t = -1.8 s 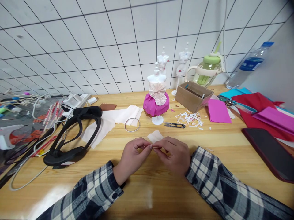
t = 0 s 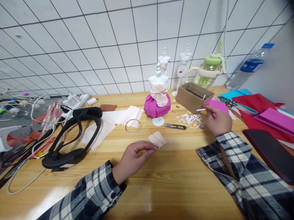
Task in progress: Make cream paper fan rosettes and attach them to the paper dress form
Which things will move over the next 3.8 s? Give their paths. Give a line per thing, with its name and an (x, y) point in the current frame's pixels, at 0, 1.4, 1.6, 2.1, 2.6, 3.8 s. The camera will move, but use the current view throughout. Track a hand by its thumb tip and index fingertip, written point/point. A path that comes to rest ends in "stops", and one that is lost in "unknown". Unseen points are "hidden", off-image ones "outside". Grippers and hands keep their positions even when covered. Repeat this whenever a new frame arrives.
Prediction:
left hand: (154, 151)/(157, 151) (152, 153)/(155, 156) (152, 154)/(154, 155) (158, 156)/(158, 152) (156, 153)/(155, 155) (156, 147)/(154, 155)
right hand: (207, 112)/(203, 108) (163, 149)/(161, 150) (164, 148)/(162, 150) (164, 147)/(160, 149) (163, 148)/(160, 149) (167, 146)/(161, 148)

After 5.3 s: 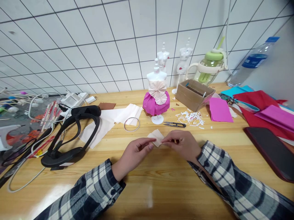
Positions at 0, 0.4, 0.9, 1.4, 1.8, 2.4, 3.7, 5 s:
small cream paper piece: (156, 137) (161, 141) hidden hidden hidden (157, 139) (154, 138) (154, 136)
thin double-sided tape strip: (161, 143) (170, 127) (171, 126) (170, 126) (172, 126) hidden hidden hidden
left hand: (153, 145)/(155, 143) (163, 142)/(164, 141) (172, 141)/(168, 135) (170, 143)/(167, 137) (170, 144)/(167, 140) (159, 143)/(160, 136) (149, 131)/(149, 129) (151, 139)/(150, 139)
right hand: (164, 140)/(162, 142) (174, 128)/(172, 128) (175, 127)/(173, 128) (175, 128)/(171, 126) (177, 127)/(174, 128) (174, 128)/(170, 128) (161, 129)/(155, 124) (163, 143)/(154, 143)

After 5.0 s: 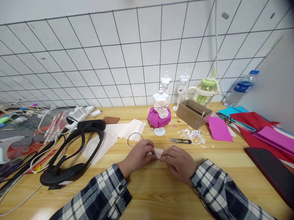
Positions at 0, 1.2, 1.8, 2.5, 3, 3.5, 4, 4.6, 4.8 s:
small cream paper piece: (158, 153) (158, 155) (162, 153) (156, 146) (158, 148) stops
left hand: (155, 156)/(154, 156) (155, 157)/(156, 155) (164, 173)/(164, 168) (158, 161)/(159, 158) (160, 164)/(160, 166) (159, 162)/(158, 165) (160, 162)/(158, 164) (159, 161)/(158, 163) (159, 161)/(160, 162)
right hand: (167, 162)/(158, 161) (166, 154)/(165, 155) (169, 147)/(168, 148) (165, 158)/(161, 158) (164, 161)/(163, 161) (164, 161)/(164, 163) (164, 160)/(165, 163) (165, 159)/(162, 160) (164, 159)/(163, 161)

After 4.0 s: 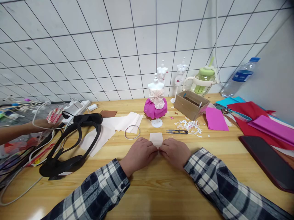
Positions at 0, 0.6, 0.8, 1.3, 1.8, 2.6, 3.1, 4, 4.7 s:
small cream paper piece: (156, 140) (156, 140) (157, 140) (158, 141) (157, 141) (158, 142) (158, 143) (158, 147) (158, 148)

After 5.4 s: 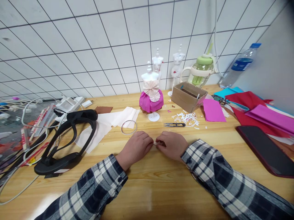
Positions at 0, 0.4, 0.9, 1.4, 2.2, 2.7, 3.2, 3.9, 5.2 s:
small cream paper piece: (155, 144) (155, 144) (155, 142) (156, 141) (154, 137) (152, 135) (151, 133) (153, 132) (155, 133)
thin double-sided tape strip: hidden hidden hidden hidden hidden (168, 127) (158, 133) (152, 137) hidden
left hand: (152, 144)/(151, 145) (153, 144)/(153, 145) (153, 143)/(154, 144) (151, 144)/(152, 146) (149, 140)/(149, 142) (147, 138)/(148, 140) (147, 137)/(147, 139) (149, 136)/(149, 137) (152, 137)/(152, 139)
right hand: (158, 145)/(158, 144) (158, 143)/(158, 144) (157, 143)/(155, 142) (165, 131)/(163, 130) (168, 128)/(169, 128) (170, 129)/(170, 128) (162, 132)/(161, 133) (152, 138)/(155, 140) (154, 137)/(159, 140)

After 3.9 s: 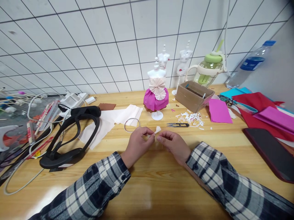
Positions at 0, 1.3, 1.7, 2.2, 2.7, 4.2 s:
small cream paper piece: (157, 131) (159, 132) (156, 130) (161, 146) (161, 148) (159, 133)
left hand: (152, 134)/(153, 135) (156, 136)/(155, 138) (154, 134)/(153, 135) (154, 144)/(158, 144) (156, 146)/(157, 147) (159, 138)/(157, 134)
right hand: (156, 137)/(158, 139) (158, 136)/(163, 139) (157, 137)/(158, 137) (160, 142)/(160, 140) (160, 142)/(161, 144) (161, 136)/(161, 136)

